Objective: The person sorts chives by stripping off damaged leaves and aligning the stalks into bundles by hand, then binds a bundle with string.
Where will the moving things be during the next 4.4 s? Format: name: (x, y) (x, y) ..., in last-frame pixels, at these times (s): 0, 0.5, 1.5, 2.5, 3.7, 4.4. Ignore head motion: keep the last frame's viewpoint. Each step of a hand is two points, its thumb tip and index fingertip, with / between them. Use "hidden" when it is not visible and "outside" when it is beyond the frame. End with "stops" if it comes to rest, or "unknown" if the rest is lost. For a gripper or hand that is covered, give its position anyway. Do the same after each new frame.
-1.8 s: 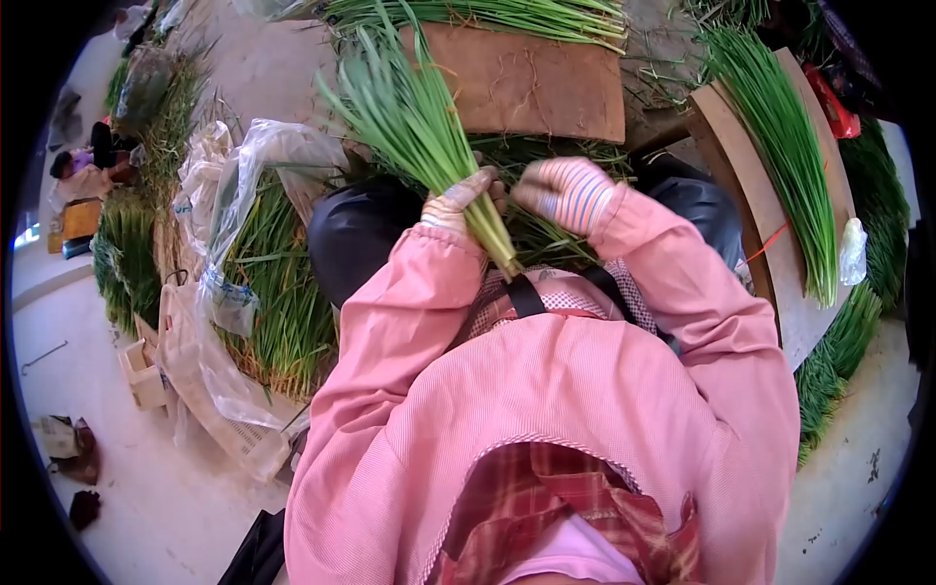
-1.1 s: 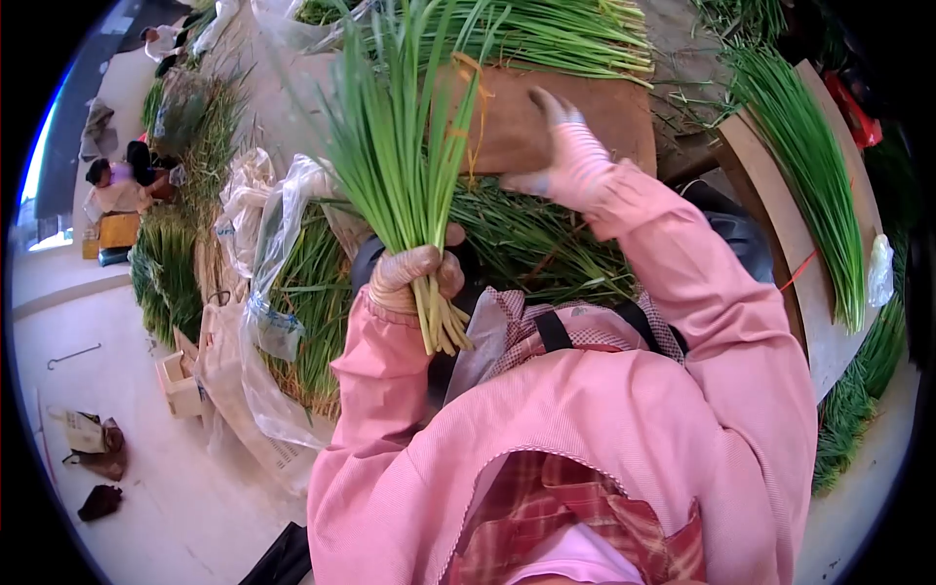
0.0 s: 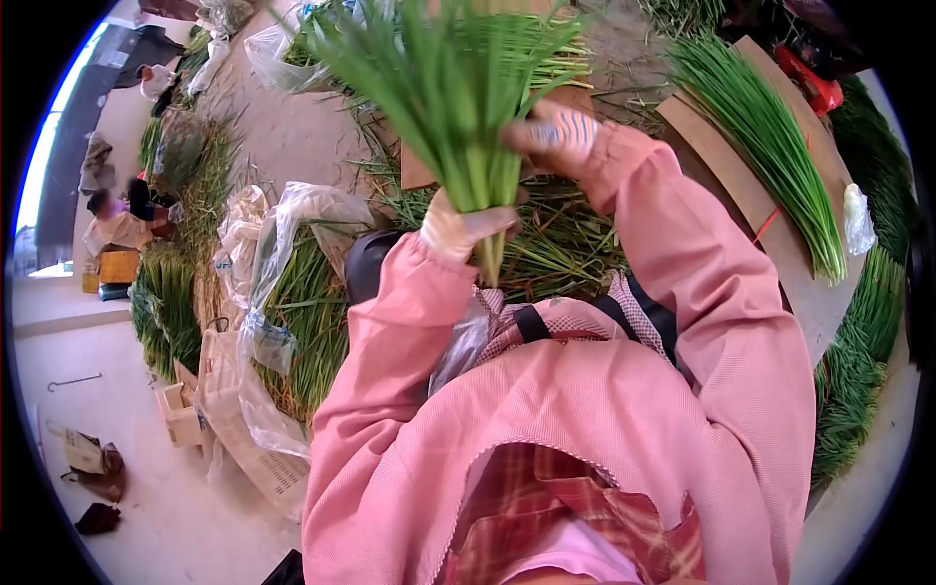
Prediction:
thick bunch of green chives: (461, 117) (485, 30) (583, 125) (784, 166) (750, 125) (748, 132)
left hand: (514, 215)/(511, 177) (521, 57)/(526, 47) (642, 159)/(648, 149) outside (801, 222)/(824, 195) (733, 189)/(750, 157)
right hand: (520, 140)/(461, 99) (490, 35)/(489, 11) (709, 266)/(719, 213) (827, 251)/(842, 220) (815, 239)/(839, 197) (803, 238)/(819, 197)

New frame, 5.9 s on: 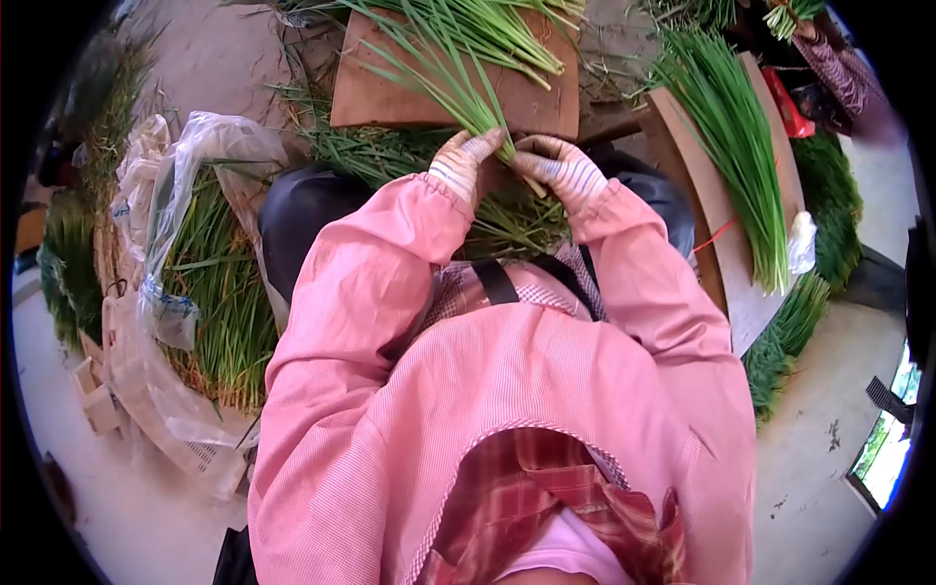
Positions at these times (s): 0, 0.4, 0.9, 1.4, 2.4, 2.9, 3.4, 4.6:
fanned bunch of green chives: (456, 95) (419, 125) (385, 117) (127, 129) (317, 151) (344, 149) (343, 150) (417, 155)
left hand: (498, 132)/(502, 128) (461, 143)/(463, 144) (444, 136)/(432, 134) (176, 91)/(185, 84) (398, 138)/(396, 124) (413, 143)/(414, 129) (417, 139)/(417, 124) (473, 180)/(471, 167)
right hand: (514, 159)/(509, 157) (481, 157)/(475, 158) (463, 166)/(472, 169) (523, 103)/(534, 94) outside (646, 20)/(654, 9) outside (491, 177)/(484, 181)

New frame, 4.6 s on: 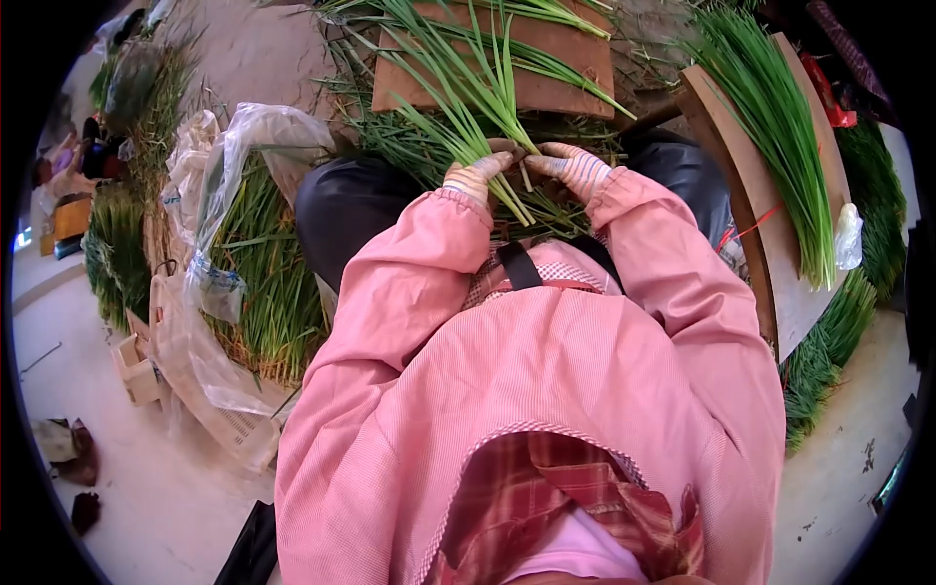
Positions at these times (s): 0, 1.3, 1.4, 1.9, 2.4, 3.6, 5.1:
fanned bunch of green chives: (453, 135) (486, 100) (473, 92) (451, 75) (471, 110) (382, 63) (398, 132)
left hand: (508, 158)/(508, 147) (530, 131)/(526, 145) (534, 125)/(527, 128) (522, 104)/(503, 118) (497, 133)/(512, 138) (440, 69)/(430, 85) (445, 114)/(451, 109)
right hand: (526, 155)/(522, 160) (554, 175)/(545, 167) (537, 181)/(528, 165) (541, 162)/(544, 130) (533, 187)/(521, 203) (585, 196)/(592, 166) unknown

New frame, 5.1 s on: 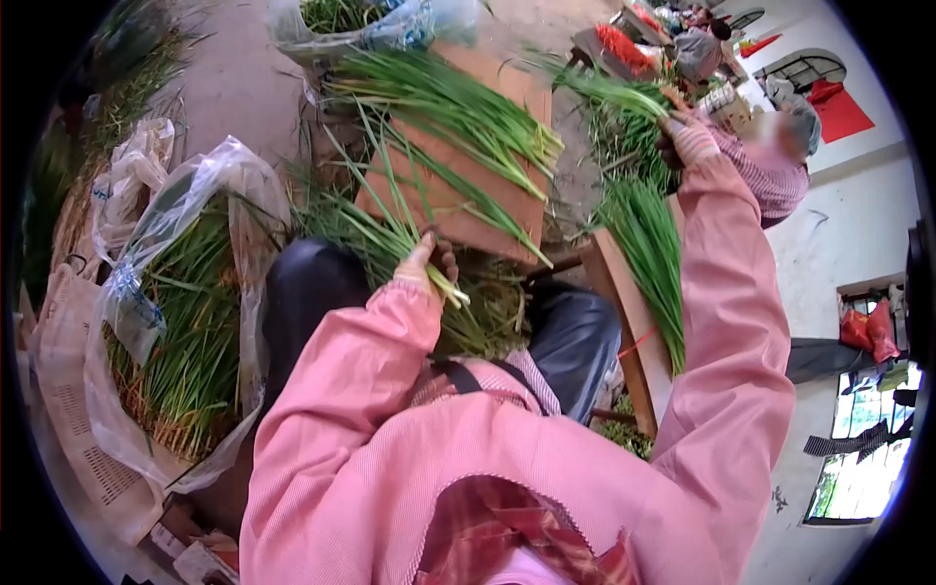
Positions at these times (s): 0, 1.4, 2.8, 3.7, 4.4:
fanned bunch of green chives: (383, 237) (421, 245) (427, 234) (312, 194) (380, 207)
left hand: (429, 235)/(432, 232) (462, 243)/(489, 242) (466, 278)/(466, 277) (386, 191)/(390, 205) (436, 212)/(434, 220)
right hand: (658, 114)/(655, 118) (511, 266)/(505, 264) (434, 162)/(405, 143) (541, 299)/(541, 283) (561, 240)/(550, 253)

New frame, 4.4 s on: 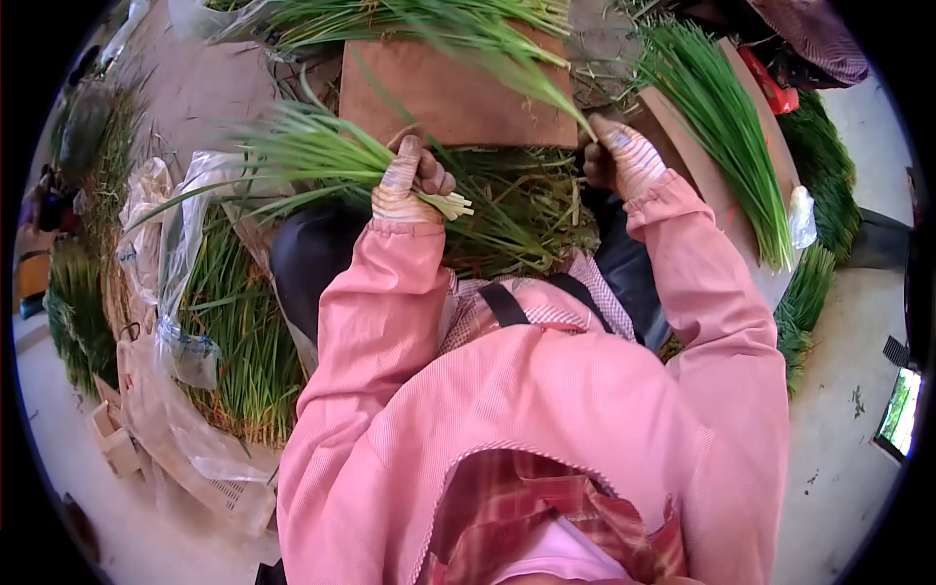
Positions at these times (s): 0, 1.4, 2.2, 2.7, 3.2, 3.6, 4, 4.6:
fanned bunch of green chives: (339, 164) (352, 154) (312, 128) (338, 143) (253, 188) (343, 168) (387, 143) (357, 148)
left hand: (410, 137)/(412, 147) (433, 147)/(426, 157) (413, 126)/(407, 129) (407, 130)/(404, 118) (346, 142)/(339, 130) (423, 157)/(421, 156) (450, 160)/(449, 168) (417, 150)/(417, 142)
right hand: (593, 120)/(584, 137) (528, 183)/(540, 173) (539, 77)/(541, 64) (559, 21)/(551, 28) outside/(644, 10) (565, 131)/(553, 133) (520, 239)/(497, 221) (559, 101)/(562, 89)

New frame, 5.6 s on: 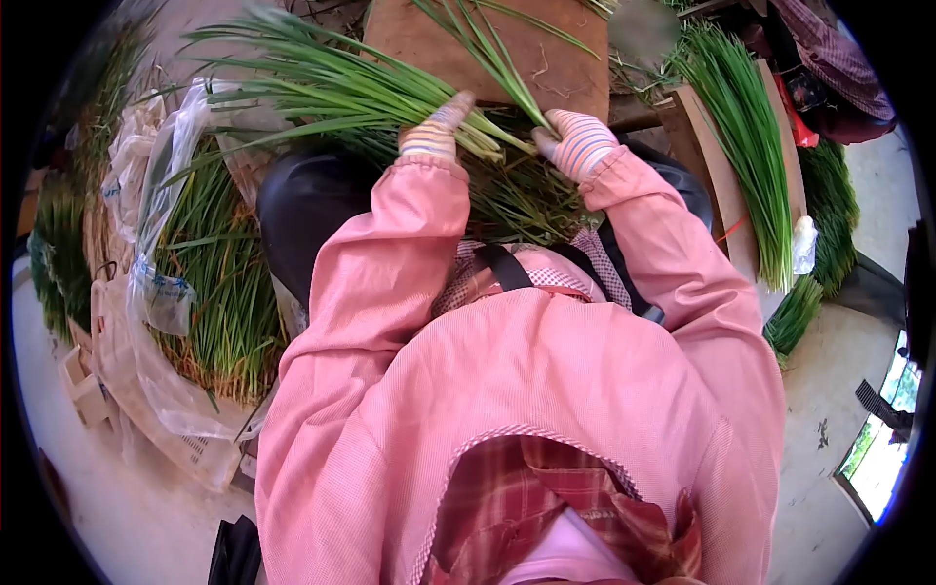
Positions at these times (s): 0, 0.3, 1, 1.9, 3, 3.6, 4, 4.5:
fanned bunch of green chives: (373, 95) (396, 87) (277, 69) (321, 60) (316, 49) (289, 73) (299, 72) (310, 65)
left hand: (466, 92)/(449, 90) (482, 105)/(470, 100) (420, 57)/(392, 46) (428, 53)/(410, 47) (459, 59)/(430, 41) (444, 58)/(406, 45) (407, 84)/(381, 46) (423, 74)/(408, 45)
right hand: (537, 135)/(545, 127) (597, 90)/(600, 96) (555, 37)/(570, 26) outside outside outside (609, 45)/(605, 39) (587, 5)/(595, 3)

